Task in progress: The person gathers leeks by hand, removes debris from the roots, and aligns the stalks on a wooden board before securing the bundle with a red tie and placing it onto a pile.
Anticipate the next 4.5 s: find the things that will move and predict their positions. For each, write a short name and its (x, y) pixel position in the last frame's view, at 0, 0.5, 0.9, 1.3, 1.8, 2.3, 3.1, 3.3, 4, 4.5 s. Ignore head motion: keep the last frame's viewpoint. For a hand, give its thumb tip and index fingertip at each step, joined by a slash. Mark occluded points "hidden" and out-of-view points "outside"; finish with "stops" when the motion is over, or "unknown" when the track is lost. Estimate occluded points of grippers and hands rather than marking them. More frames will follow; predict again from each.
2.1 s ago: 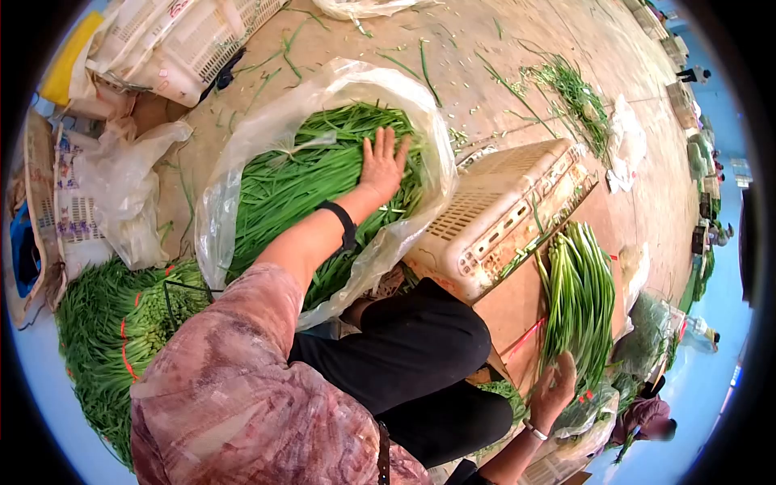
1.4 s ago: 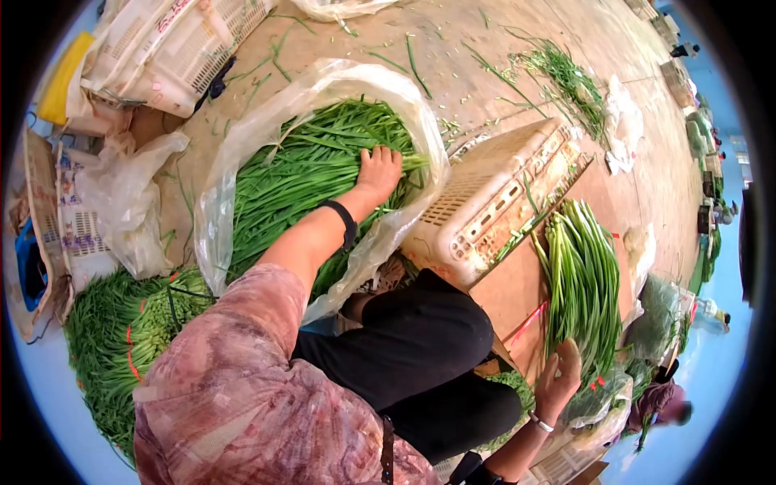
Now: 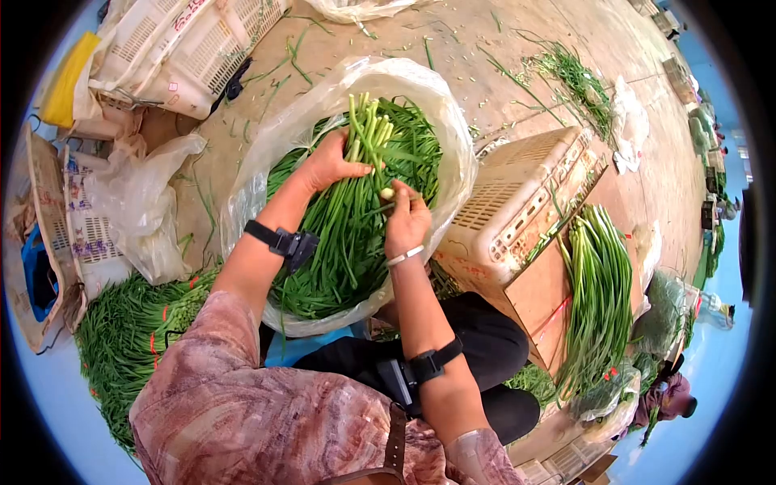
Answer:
bunch of green leeks: (355, 188) (379, 208) (390, 233) (374, 247) (357, 239) (370, 254) outside outside (502, 452) (500, 439)
left hand: (369, 167)/(376, 137) (395, 211)/(399, 161) (391, 236)/(409, 187) (370, 222)/(385, 193) (431, 201)/(427, 180) (359, 178)/(395, 172) (609, 447)/(579, 449) (565, 469)/outside (503, 433)/(494, 452) (455, 473)/(456, 456)
right hand: (403, 186)/(395, 181) (405, 188)/(425, 156) (409, 198)/(412, 185) (417, 197)/(417, 195) (428, 196)/(424, 184) (391, 212)/(397, 202) (628, 466)/(640, 431) (654, 444)/(659, 425) (583, 455)/(587, 447) (563, 443)/(570, 420)

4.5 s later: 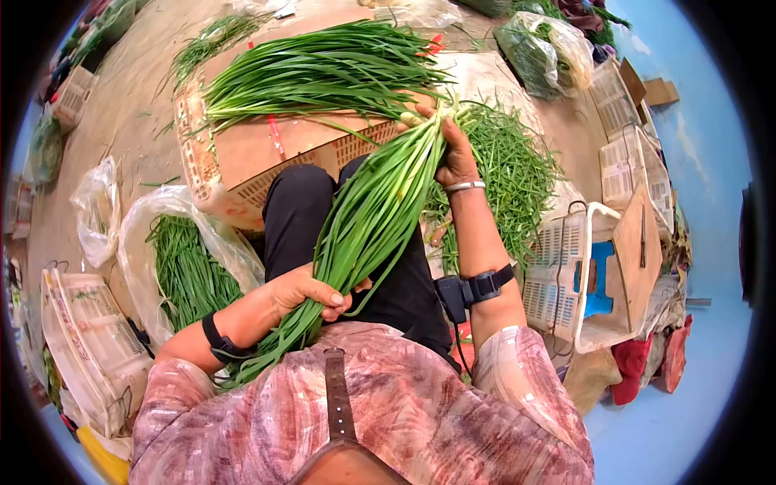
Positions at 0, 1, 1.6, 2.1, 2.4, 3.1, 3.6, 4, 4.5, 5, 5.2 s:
bunch of green leeks: (367, 218) (377, 205) (364, 204) (363, 206) (362, 203) (359, 207) (363, 207) (366, 204) (361, 210) (362, 207) (358, 201)
left hand: (338, 302)/(366, 282) (325, 268)/(343, 251) (314, 268)/(329, 250) (317, 267)/(330, 250) (316, 265)/(330, 251) (322, 275)/(333, 253) (318, 273)/(332, 251) (319, 272)/(331, 251) (321, 278)/(328, 260) (317, 275)/(329, 258) (305, 261)/(325, 245)
right hand: (446, 115)/(419, 105) (501, 179)/(479, 175) (536, 173)/(538, 155) (451, 168)/(461, 142) (488, 144)/(491, 133) (437, 177)/(441, 162) (555, 133)/(559, 129) (449, 171)/(453, 176) (488, 163)/(489, 156) (479, 192)/(477, 177) (471, 191)/(470, 174)

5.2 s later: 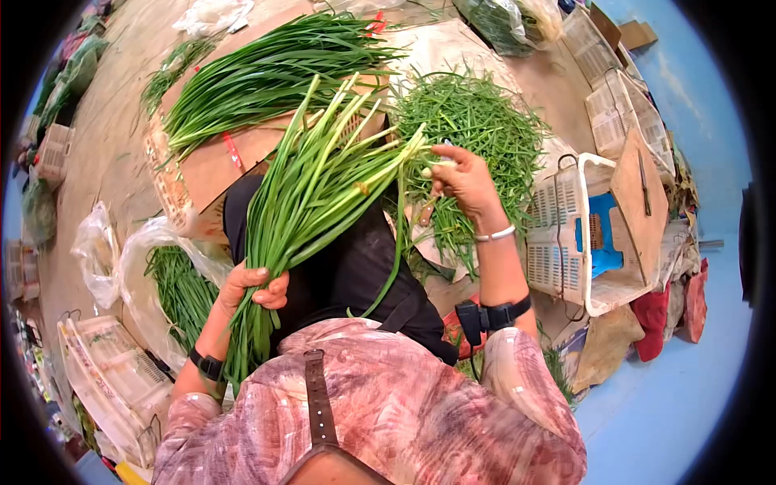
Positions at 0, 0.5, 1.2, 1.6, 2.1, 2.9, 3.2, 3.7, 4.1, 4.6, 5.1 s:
bunch of green leeks: (309, 200) (309, 203) (316, 217) (315, 220) (306, 225) (305, 215) (283, 196) (289, 201) (288, 201) (287, 206) (291, 227)
left hand: (265, 270)/(286, 250) (274, 275)/(291, 256) (290, 287)/(290, 274) (289, 288)/(288, 276) (285, 288)/(285, 277) (272, 271)/(278, 243) (246, 248)/(243, 208) (246, 254)/(245, 209) (242, 259)/(246, 209) (240, 266)/(249, 215) (241, 272)/(261, 233)
right hand: (432, 164)/(430, 147) (483, 142)/(488, 123) (464, 151)/(463, 154) (397, 132)/(386, 113) (394, 148)/(393, 145) (376, 167)/(370, 150) (384, 207)/(378, 196) (431, 154)/(426, 159) (503, 133)/(504, 142) (377, 155)/(378, 146) (463, 148)/(470, 131)

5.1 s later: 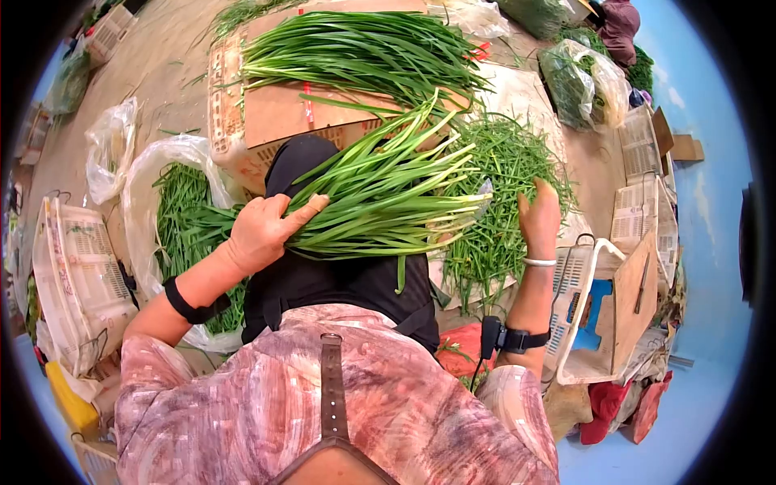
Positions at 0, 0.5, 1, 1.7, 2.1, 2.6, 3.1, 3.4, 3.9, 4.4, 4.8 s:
bunch of green leeks: (352, 200) (334, 205) (329, 210) (326, 210) (338, 208) (339, 213) (333, 216) (333, 217) (330, 216) (335, 214) (319, 207)
left hand: (278, 223)/(323, 194) (269, 212)/(299, 183) (269, 215)/(295, 187) (273, 217)/(297, 186) (273, 219)/(291, 185) (273, 222)/(300, 197) (268, 220)/(293, 196) (273, 218)/(299, 193) (270, 220)/(290, 194) (264, 215)/(292, 191) (259, 219)/(281, 180)
right hand: (518, 195)/(530, 184) (430, 249)/(428, 240) (428, 206)/(427, 199) (374, 158)/(378, 149) (437, 136)/(437, 133) (388, 129)/(382, 117) (552, 161)/(565, 159) (427, 213)/(441, 203) (422, 208)/(429, 183) (497, 186)/(503, 172) (527, 190)/(525, 187)

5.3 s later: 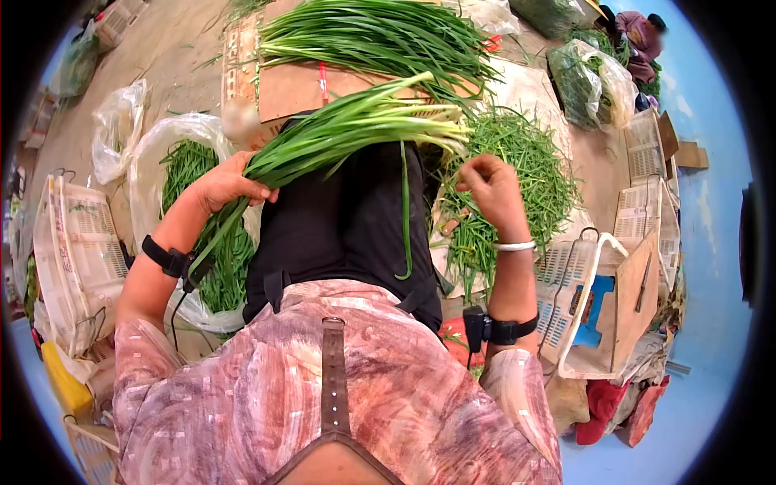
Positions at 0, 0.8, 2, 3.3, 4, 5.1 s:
bunch of green leeks: (321, 137) (288, 161) (306, 173) (272, 210) (525, 9) (316, 46)
left hand: (266, 195)/(281, 177) (250, 215)/(274, 195) (256, 240)/(276, 230) (258, 257)/(271, 255) unknown
right hand: (459, 169)/(461, 167) (529, 190)/(537, 180) (433, 121)/(435, 118) (265, 217)/(230, 183) outside (363, 23)/(382, 29)

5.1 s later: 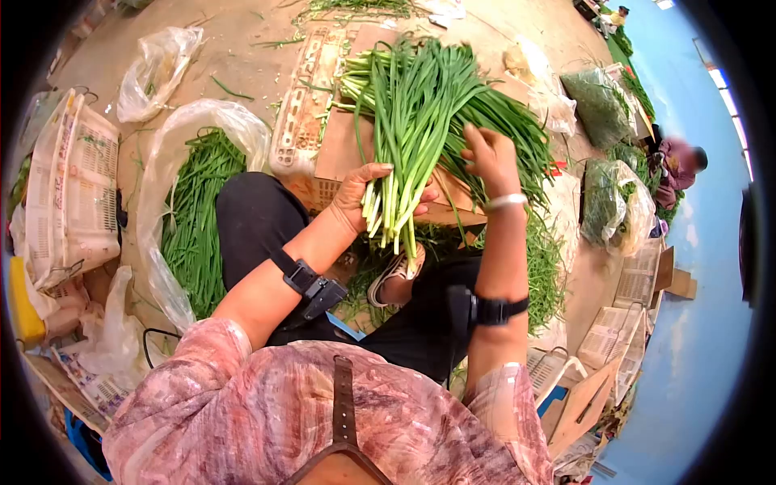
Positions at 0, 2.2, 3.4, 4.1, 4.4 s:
bunch of green leeks: (412, 133) (450, 80) (562, 194) (499, 297) (412, 286)
left hand: (386, 159)/(425, 166) (408, 126)/(407, 64) (561, 115)/(522, 82) (414, 292)/(427, 269) (335, 264)/(343, 247)
right hand: (464, 122)/(473, 128) (399, 120)/(410, 90) (575, 187)/(580, 144) (552, 314)/(548, 285) (510, 346)/(519, 341)

